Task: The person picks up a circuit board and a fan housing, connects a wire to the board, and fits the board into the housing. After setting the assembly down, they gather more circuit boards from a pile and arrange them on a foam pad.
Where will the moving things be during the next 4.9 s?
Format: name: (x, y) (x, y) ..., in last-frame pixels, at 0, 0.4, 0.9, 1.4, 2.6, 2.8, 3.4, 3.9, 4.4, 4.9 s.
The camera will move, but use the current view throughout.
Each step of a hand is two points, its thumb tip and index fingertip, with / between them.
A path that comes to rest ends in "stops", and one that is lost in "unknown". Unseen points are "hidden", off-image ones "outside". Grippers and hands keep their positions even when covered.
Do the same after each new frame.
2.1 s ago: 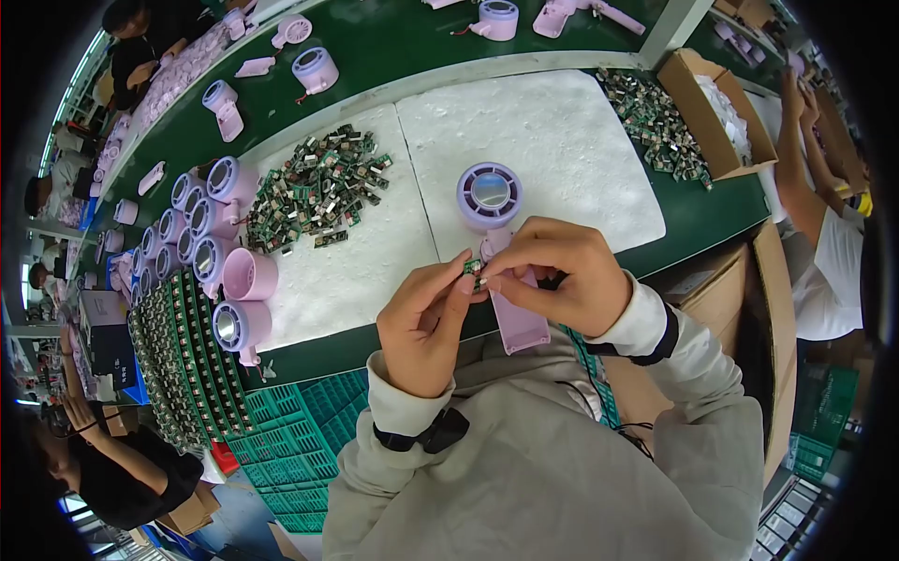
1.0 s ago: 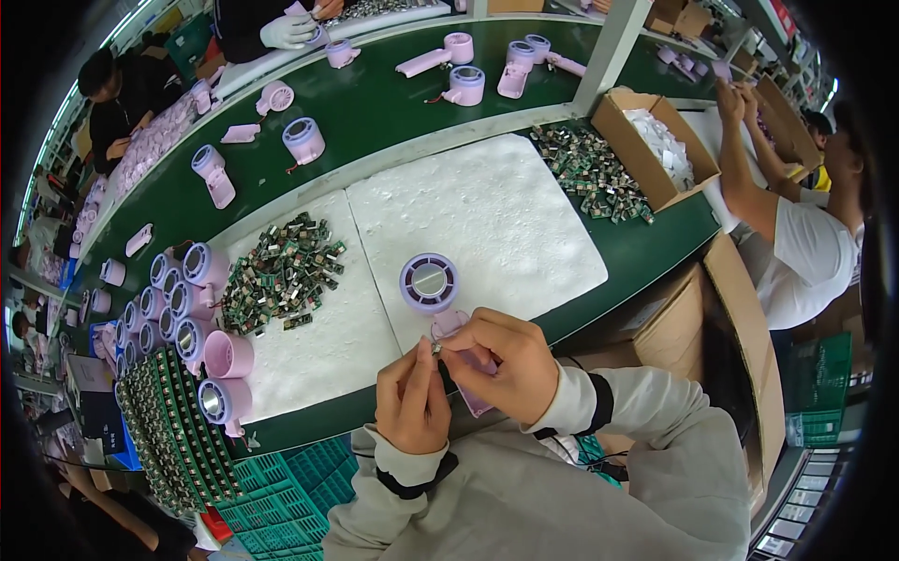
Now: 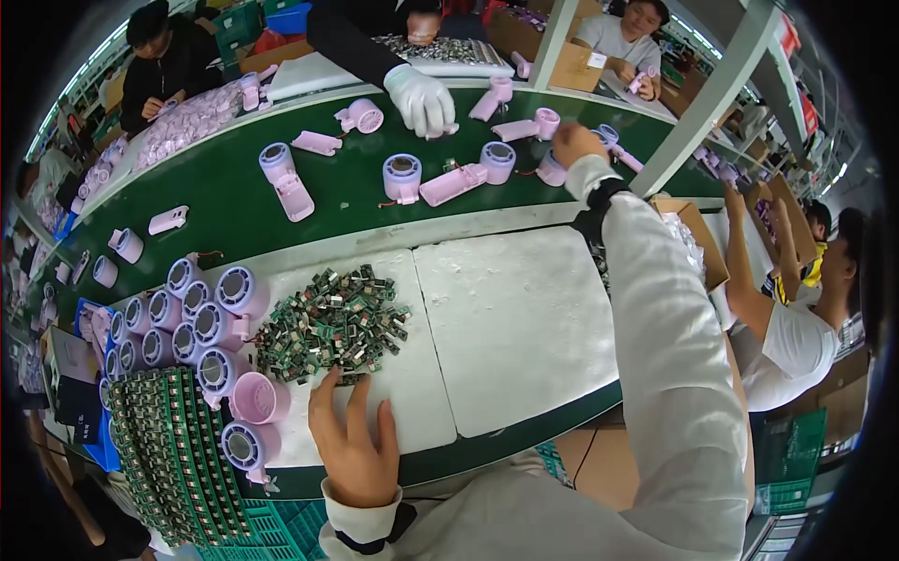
pink fan housing with handle: (553, 165) (620, 162) (531, 333) (545, 331) stops
small green circuit board: hidden hidden (360, 373) (377, 379) (405, 395) (399, 389) (389, 380) (370, 390) stops
pink and purple fan head: (402, 178) (402, 178) (402, 178) (402, 178) (385, 129) (420, 128) (323, 246) (362, 487) (410, 496) (425, 496)
pink and purple fan head: hidden hidden hidden hidden (505, 136) (519, 143) (513, 201) (519, 345) (531, 386) (528, 403)
left hand: (379, 409)/(364, 382) (376, 403)/(371, 381) (362, 400)/(361, 377) (376, 408)/(373, 381) (406, 419)/(396, 395) (400, 411)/(389, 388) (392, 400)/(380, 382) (381, 403)/(355, 383) (421, 464)/(392, 441) (432, 480)/(409, 466)
right hand: (552, 134)/(559, 132) (609, 173)/(611, 183) (568, 371)/(566, 370) (572, 164)/(590, 149) (460, 127)/(478, 102) (478, 135)/(491, 106) (470, 193)/(451, 145) (473, 398)/(394, 286) (483, 445)/(388, 352) (490, 466)/(390, 390)

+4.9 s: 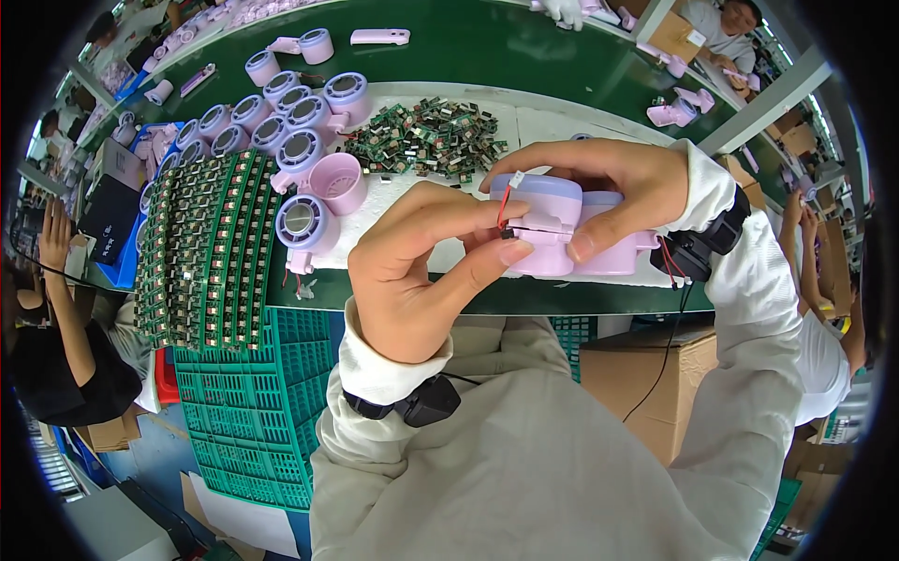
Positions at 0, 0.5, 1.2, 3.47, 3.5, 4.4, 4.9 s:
pink and purple fan head: (535, 222) (519, 219) (489, 227) (321, 228) stops
pink and purple fan head: (607, 236) (605, 245) (610, 204) (380, 215) stops
pink fan housing with handle: (305, 46) (305, 46) (305, 46) (305, 46) (305, 46) (478, 45) (577, 233)
left hand: (518, 259)/(511, 211) (505, 251)/(500, 225) (520, 295)/(513, 262) (363, 296)/(321, 276) (365, 298)/(317, 276) (496, 261)/(499, 218) (461, 242)/(463, 203)
right hand: (573, 268)/(487, 179) (576, 259)/(511, 152) (575, 253)/(554, 171) (439, 136)/(428, 85) (443, 111)/(434, 65) (548, 102)/(521, 49) (582, 229)/(552, 216)

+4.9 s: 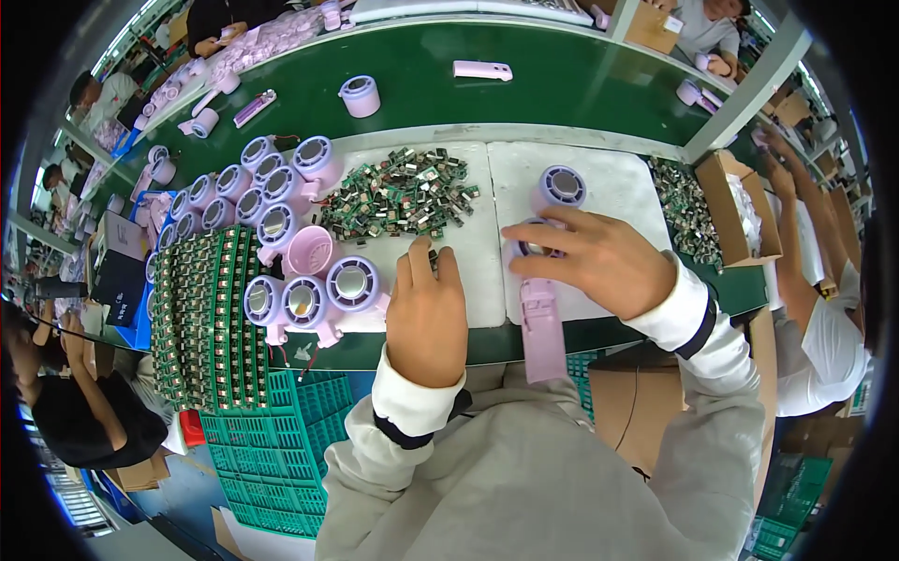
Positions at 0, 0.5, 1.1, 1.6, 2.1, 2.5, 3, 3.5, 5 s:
small green circuit board: (431, 258) (470, 289) (520, 336) (491, 351) (470, 331) (475, 325) (479, 336) (478, 333) (514, 314)
left hand: (444, 293)/(441, 255) (448, 307)/(461, 279) (510, 372)/(515, 346) (489, 376)/(489, 340) (473, 349)/(467, 317) (484, 344)/(473, 309) (495, 353)/(479, 319) (487, 347)/(469, 314) (500, 333)/(505, 301)
right hand: (561, 269)/(526, 263) (553, 309)/(533, 291) (543, 327)/(514, 312) (539, 352)/(513, 334) (510, 345)/(499, 321) (521, 334)/(500, 320) (518, 339)/(506, 328) (514, 335)/(503, 323) (528, 326)/(524, 309)

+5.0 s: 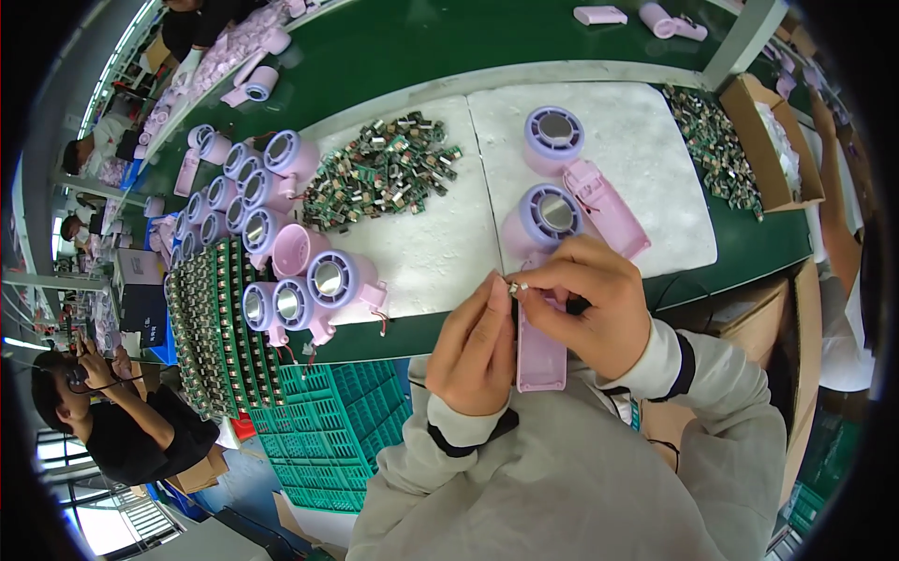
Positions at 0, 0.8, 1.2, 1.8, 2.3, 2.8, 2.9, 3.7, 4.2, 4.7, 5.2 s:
pink fan housing with handle: (577, 173) (577, 173) (577, 173) (577, 173) (577, 173) (577, 173) (577, 173) (577, 173) (572, 235) (588, 227) (588, 227)
small green circuit board: (511, 288) (500, 267) (512, 274) (521, 273) (526, 276) (526, 271) (538, 293) hidden hidden hidden hidden
pink fan housing with handle: (544, 273) (544, 273) (544, 273) (544, 273) (544, 273) (544, 273) (555, 265) outside stops
left hand: (501, 308)/(498, 275) (497, 288)/(487, 249) (506, 293)/(503, 256) (514, 292)/(512, 260) (510, 297)/(517, 266) (507, 300)/(513, 269) (490, 292)/(487, 260) (426, 198)/(398, 172) (467, 232)/(451, 199) (473, 238)/(470, 213) (579, 287)/(571, 240)
right hand: (530, 300)/(521, 283) (536, 295)/(515, 278) (547, 304)/(534, 291) (552, 275)/(547, 265) (552, 279)/(547, 269) (554, 260)/(543, 236) (556, 237)/(541, 207) (524, 73)/(514, 43) (593, 221)/(580, 156) (692, 142)/(707, 91) (697, 167)/(684, 88)

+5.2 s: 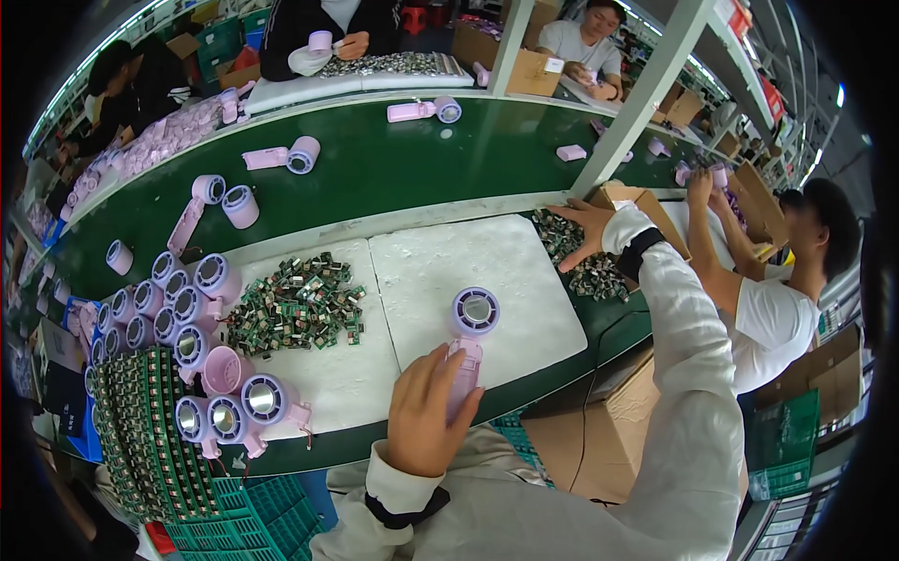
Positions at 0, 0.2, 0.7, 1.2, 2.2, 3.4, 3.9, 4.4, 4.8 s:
handful of green circuit boards: (575, 244) (566, 236) (574, 225) (577, 216) (385, 292) (373, 290) stops
pink and purple fan head: (240, 206) (240, 206) (240, 206) (240, 206) (240, 206) (246, 264) stops
pink fan housing with handle: (285, 157) (285, 157) (285, 157) (285, 157) (285, 157) (285, 157) (285, 157) (285, 157) (372, 136)
left hand: (472, 391)/(460, 355) (489, 381)/(475, 340) unknown
right hand: (565, 271)/(553, 205) (561, 265)/(544, 212) (567, 244)/(554, 212) (573, 225)/(562, 203) (391, 309)/(351, 284) (258, 252)/(256, 233) (319, 223)/(317, 208) (532, 206)/(531, 196) (421, 154)/(432, 120)

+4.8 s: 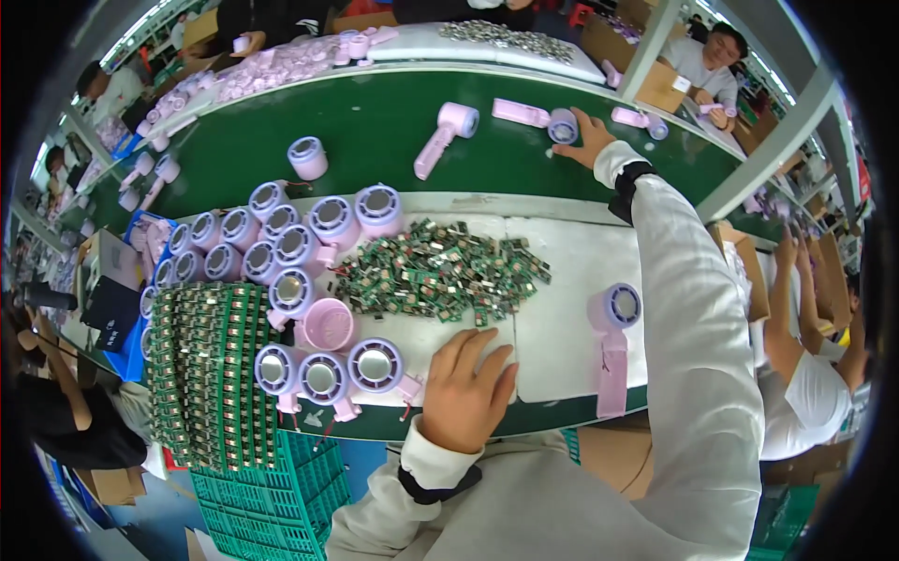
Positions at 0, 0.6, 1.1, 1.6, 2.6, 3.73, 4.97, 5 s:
pink fan housing with handle: (541, 119) (592, 146) (637, 324) (555, 345) (616, 349) (583, 351) stops
pink and purple fan head: (308, 157) (308, 157) (308, 157) (308, 157) (308, 157) (460, 191) (435, 167) (435, 167)
small green circuit board: hidden hidden hidden hidden (487, 326) (509, 336) (494, 337) (494, 337)
left hand: (508, 369)/(503, 349) (514, 350)/(507, 318) (474, 308)/(478, 280) (483, 314)/(483, 292) (476, 353)/(486, 333) (508, 362)/(514, 343) (501, 363)/(504, 344) (502, 361)/(505, 343)
right hand: (554, 143)/(569, 112) (597, 169)/(605, 139) (640, 287)/(607, 253) (566, 324)/(541, 293) (603, 294)/(583, 261) (458, 220)/(448, 172) (490, 191)/(473, 140) (489, 190)/(475, 140)

